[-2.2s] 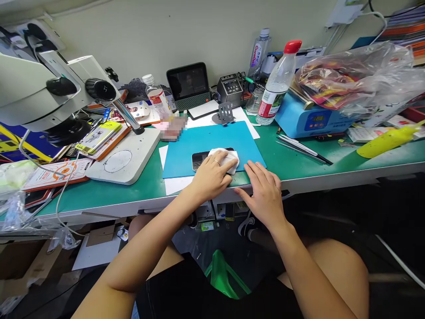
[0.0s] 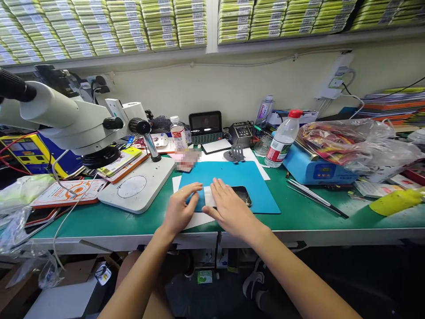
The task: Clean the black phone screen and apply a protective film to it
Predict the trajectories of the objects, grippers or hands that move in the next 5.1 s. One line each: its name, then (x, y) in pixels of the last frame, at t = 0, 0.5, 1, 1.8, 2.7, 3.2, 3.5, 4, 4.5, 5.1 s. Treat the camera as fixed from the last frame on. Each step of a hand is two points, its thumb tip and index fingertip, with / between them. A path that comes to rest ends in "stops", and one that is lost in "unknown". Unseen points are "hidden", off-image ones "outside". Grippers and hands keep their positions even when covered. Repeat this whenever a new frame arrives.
white cleaning wipe: (211, 196) (217, 192) (233, 191) (222, 201) (232, 201) (227, 194) (228, 194) (227, 202) (236, 195) (220, 191)
left hand: (196, 193)/(204, 190) (200, 199)/(206, 191) (197, 197)/(203, 187) (201, 199)/(203, 189) (204, 201)/(204, 192) (205, 198)/(204, 192) (206, 203)/(202, 190) (210, 212)/(207, 186) (211, 204)/(208, 177) (200, 193)/(205, 183)
right hand: (200, 211)/(209, 186) (197, 212)/(207, 187) (212, 214)/(224, 186) (204, 229)/(213, 196) (215, 229)/(222, 197) (213, 221)/(218, 191) (213, 213)/(219, 190) (208, 221)/(215, 193) (216, 217)/(226, 188) (202, 207)/(214, 185)

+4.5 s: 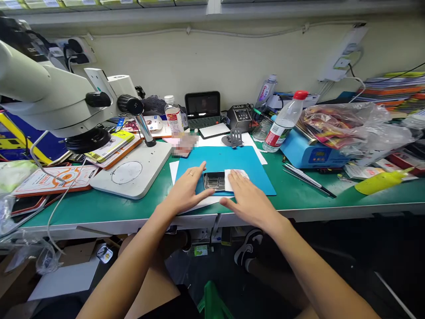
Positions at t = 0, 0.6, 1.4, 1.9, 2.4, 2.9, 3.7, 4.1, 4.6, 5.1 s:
white cleaning wipe: (236, 179) (221, 175) (234, 180) (236, 183) (228, 190) (214, 184) (228, 175) (239, 176) (236, 179) (234, 177)
left hand: (212, 189)/(208, 161) (200, 178)/(205, 168) (190, 179)/(194, 175) (195, 181)/(200, 175) (204, 190)/(210, 180) (213, 196)/(211, 168) (208, 183)/(206, 161) (211, 185)/(208, 163) (207, 183)/(207, 162) (209, 181)/(210, 163)
right hand: (217, 201)/(226, 173) (204, 191)/(214, 170) (214, 201)/(224, 176) (217, 204)/(228, 180) (213, 216)/(219, 186) (197, 211)/(204, 181) (209, 190)/(220, 169) (221, 189)/(230, 169) (213, 198)/(225, 174) (212, 197)/(223, 171)

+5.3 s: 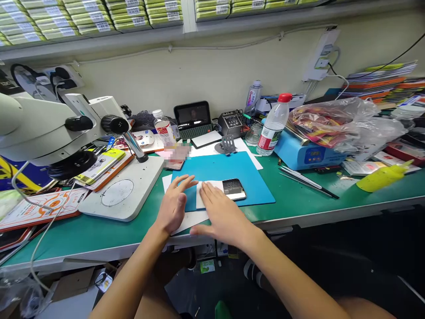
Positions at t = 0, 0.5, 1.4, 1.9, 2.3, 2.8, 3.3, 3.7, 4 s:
white cleaning wipe: (209, 192) (205, 198) (245, 200) (207, 193) (231, 190) (231, 194) (235, 191) (209, 197) (224, 184)
left hand: (186, 194)/(197, 176) (185, 195)/(199, 183) (196, 191)/(203, 183) (179, 183)/(186, 176) (185, 181)/(191, 175) (192, 185)/(197, 178) (195, 187)/(199, 176) (195, 189)/(199, 179) (196, 189)/(199, 179)
right hand: (192, 234)/(202, 187) (187, 240)/(195, 194) (237, 222)/(233, 193) (186, 225)/(196, 189) (212, 216)/(220, 185) (214, 216)/(220, 188) (220, 214)/(224, 187) (198, 228)/(201, 193) (207, 215)/(216, 180)

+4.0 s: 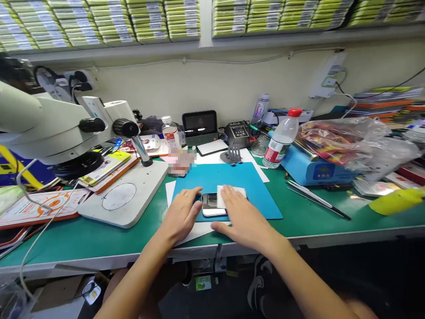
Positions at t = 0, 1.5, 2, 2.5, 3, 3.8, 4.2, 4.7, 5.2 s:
white cleaning wipe: (230, 196) (232, 199) (230, 198) (210, 200) (233, 197) (243, 183) (239, 187) stops
left hand: (201, 199)/(204, 189) (203, 200)/(206, 194) (200, 203)/(205, 191) (192, 199)/(200, 186) (208, 211)/(208, 196) (210, 215)/(207, 191) (211, 219)/(208, 196) (210, 218)/(203, 186) (209, 215)/(200, 181)
right hand: (211, 227)/(221, 190) (211, 225)/(220, 193) (214, 223)/(223, 192) (193, 229)/(204, 195) (220, 220)/(225, 190) (251, 182)/(244, 178) (219, 220)/(214, 190) (212, 213)/(206, 188) (203, 190)/(198, 191)

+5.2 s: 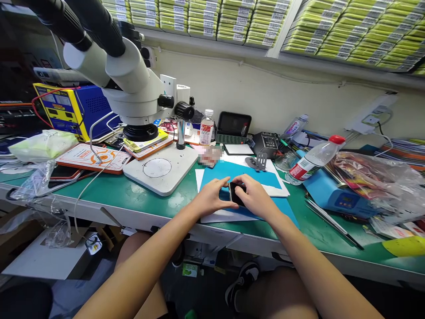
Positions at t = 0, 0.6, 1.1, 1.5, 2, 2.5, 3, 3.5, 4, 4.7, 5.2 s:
black smartphone: (244, 197) (245, 199) (244, 199) (245, 195) (244, 196) (243, 198) (243, 196) (245, 195) (257, 182) (254, 185) (253, 184)
left hand: (238, 209)/(233, 177) (238, 210)/(234, 176) (240, 210)/(235, 171) (241, 205)/(235, 178) (241, 207)/(236, 187) (241, 210)/(237, 187) (240, 209)/(237, 186) (243, 206)/(237, 184) (262, 197)/(261, 175) (261, 202)/(259, 181) (260, 202)/(260, 179)
right hand: (236, 186)/(231, 186) (236, 180)/(232, 186) (236, 191)/(229, 188) (234, 187)/(230, 184) (229, 189)/(232, 185) (230, 190)/(233, 187) (228, 189)/(231, 188) (240, 200)/(231, 193) (260, 190)/(255, 185) (259, 195)/(252, 190) (259, 196)/(251, 190)

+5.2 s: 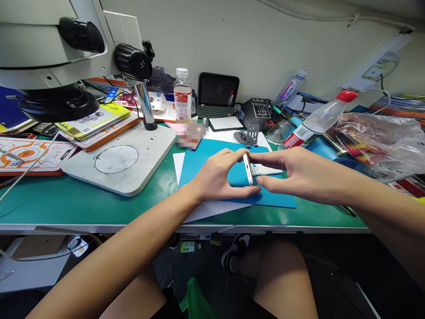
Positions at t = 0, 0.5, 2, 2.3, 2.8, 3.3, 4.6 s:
white cleaning wipe: (268, 169) (268, 169) (269, 170) (276, 171) (302, 190) (261, 158) (244, 190)
black smartphone: (250, 170) (247, 171) (244, 189) (246, 189) (249, 191) stops
clear black-edged screen protector: (256, 170) (253, 169) (257, 158) stops
left hand: (257, 187)/(256, 157) (254, 187)/(254, 158) (223, 199)/(228, 174) (230, 197)/(231, 174) (294, 188)/(283, 177) (245, 159)/(239, 163) (263, 218)/(248, 186)
right hand: (257, 181)/(244, 173) (253, 182)/(241, 164) (279, 168)/(276, 162) (287, 167)/(284, 169) (299, 176)/(294, 177) (259, 160)/(250, 152) (267, 175)/(259, 168)

